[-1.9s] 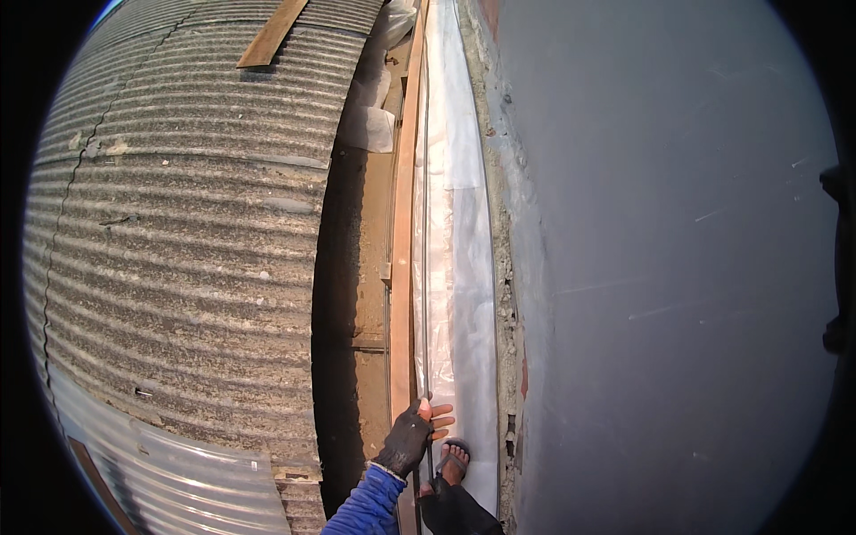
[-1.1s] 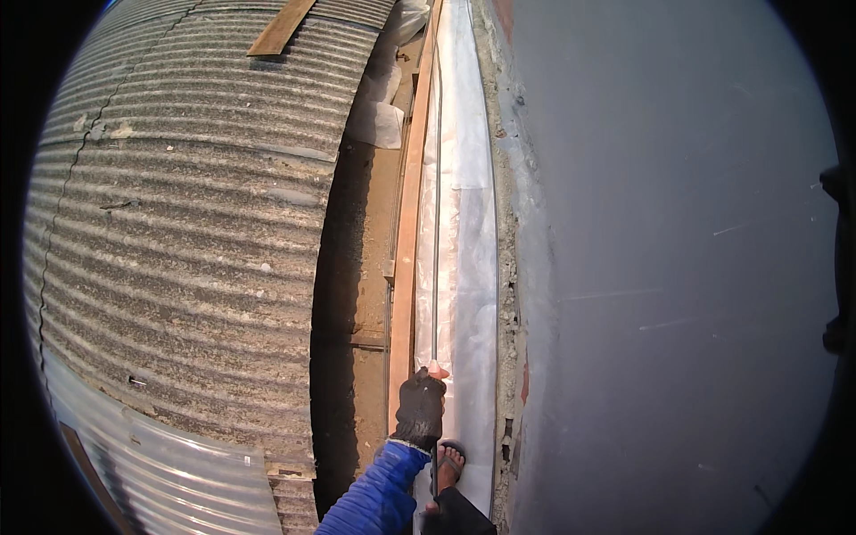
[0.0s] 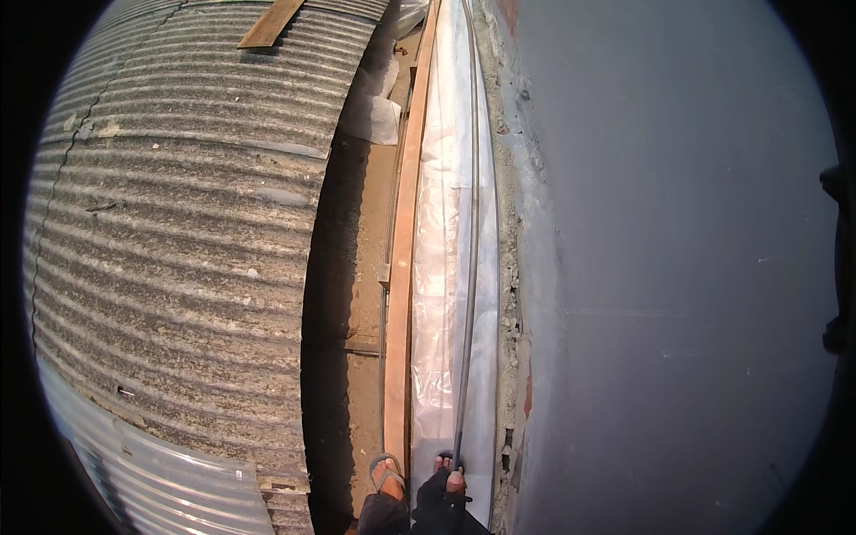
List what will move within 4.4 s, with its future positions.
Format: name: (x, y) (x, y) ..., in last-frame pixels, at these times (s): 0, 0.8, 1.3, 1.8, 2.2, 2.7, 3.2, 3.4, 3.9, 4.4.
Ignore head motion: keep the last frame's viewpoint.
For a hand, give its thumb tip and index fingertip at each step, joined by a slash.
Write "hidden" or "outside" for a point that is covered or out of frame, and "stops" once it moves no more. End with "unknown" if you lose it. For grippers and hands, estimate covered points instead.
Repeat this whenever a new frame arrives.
long thin steel rebar: (469, 308) (462, 312) (471, 333) (458, 408) (449, 450) (462, 440) (472, 458) (470, 457) outside outside
left hand: (458, 478)/(451, 466) (457, 449)/(459, 462) (433, 462)/(426, 451) (413, 524)/(411, 519) (406, 512)/(405, 504) (429, 506)/(427, 499) (438, 520)/(434, 510) (438, 519)/(434, 509) outside/(370, 531) (262, 525)/(255, 495)
right hand: (432, 450)/(440, 441) (434, 452)/(440, 444) (439, 461)/(444, 454) (441, 492)/(444, 488) (436, 478)/(441, 474) (440, 478)/(446, 472) (444, 475)/(452, 471) (442, 474)/(450, 468) (516, 504)/(524, 491) unknown

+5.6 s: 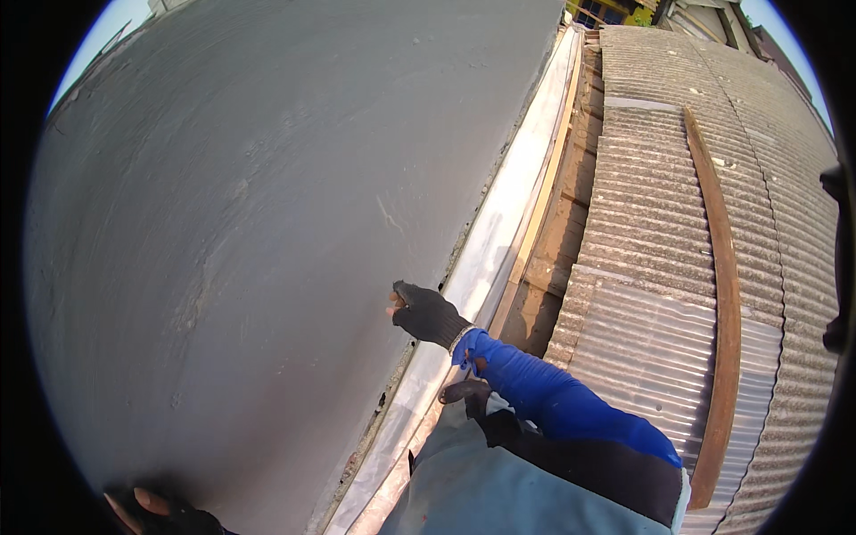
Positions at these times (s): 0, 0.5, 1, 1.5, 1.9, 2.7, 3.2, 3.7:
right hand: (388, 317)/(394, 301) (291, 330)/(316, 255) (423, 373)/(433, 349) (506, 409)/(506, 405) (490, 397)/(496, 389) (542, 354)/(545, 354) (566, 414)/(567, 416) (591, 318)/(589, 318)

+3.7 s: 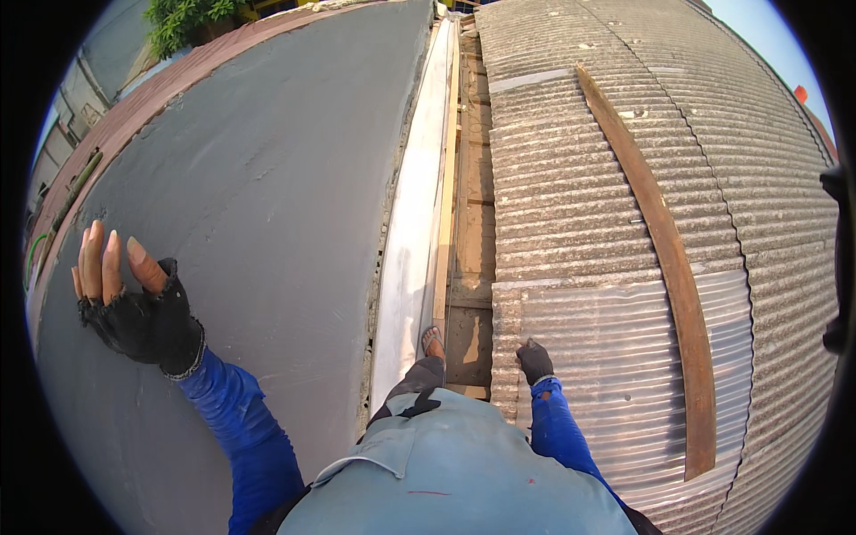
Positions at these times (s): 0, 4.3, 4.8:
long thin steel rebar: (424, 288) (403, 205) (397, 203)
right hand: (518, 350)/(517, 348) (411, 220)/(412, 221) (417, 235)/(418, 239)

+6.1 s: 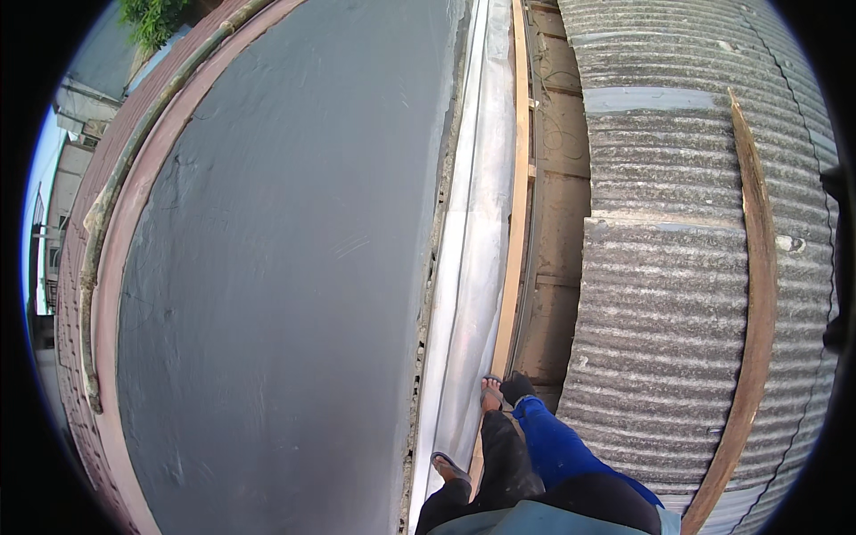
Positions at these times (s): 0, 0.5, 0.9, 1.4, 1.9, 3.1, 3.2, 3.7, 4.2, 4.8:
right hand: (500, 380)/(508, 381) (494, 354)/(501, 351) (490, 371)/(498, 364) (330, 510)/(337, 475) unknown

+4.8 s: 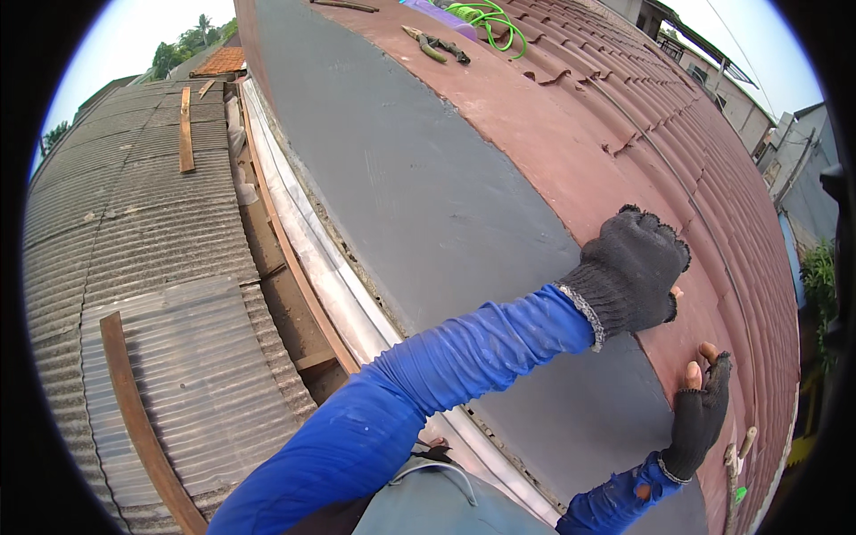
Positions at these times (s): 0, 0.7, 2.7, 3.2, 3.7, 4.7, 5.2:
metal pipe rebar-bending tool: (732, 498) (732, 498) hidden hidden (556, 81) (201, 285) (201, 294)
left hand: (667, 299)/(661, 266) (663, 280)/(658, 245) (674, 298)/(677, 255) (712, 327)/(717, 256) (547, 245)/(523, 244) (213, 272)/(216, 279) (210, 289)/(209, 294)

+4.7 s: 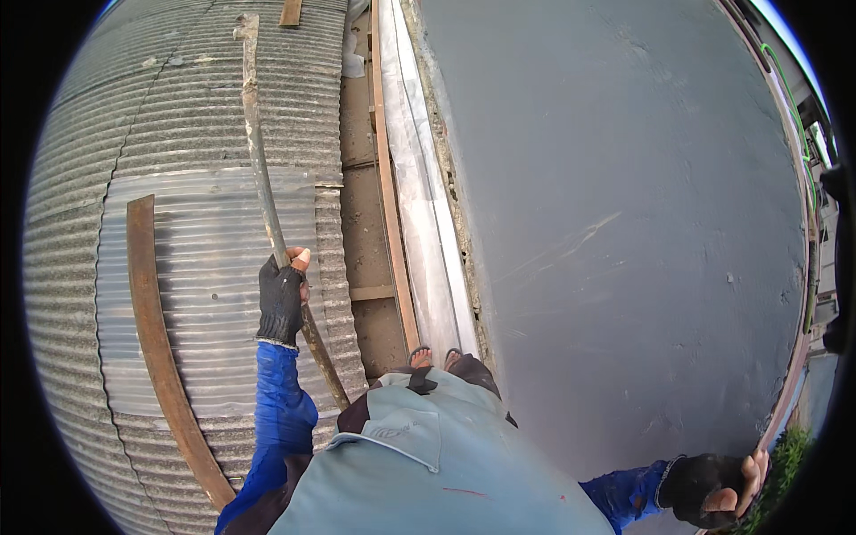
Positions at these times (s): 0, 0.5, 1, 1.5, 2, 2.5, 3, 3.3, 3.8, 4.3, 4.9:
metal pipe rebar-bending tool: (274, 234) (270, 219) (297, 171) (309, 145) (305, 98) (319, 51) (335, 32) (364, 16) (386, 4) (398, 6) outside
left hand: (304, 252)/(304, 255) (289, 249)/(285, 254) (304, 186)/(299, 193) (309, 152)/(303, 159) (306, 92)/(299, 100) (321, 43)/(316, 47) (332, 21)/(328, 22) (362, 5)/(360, 7) outside outside/(399, 1) outside
right hand: (737, 499)/(772, 481) (659, 282)/(674, 256) (537, 68)/(555, 59) outside outside outside outside outside outside outside outside

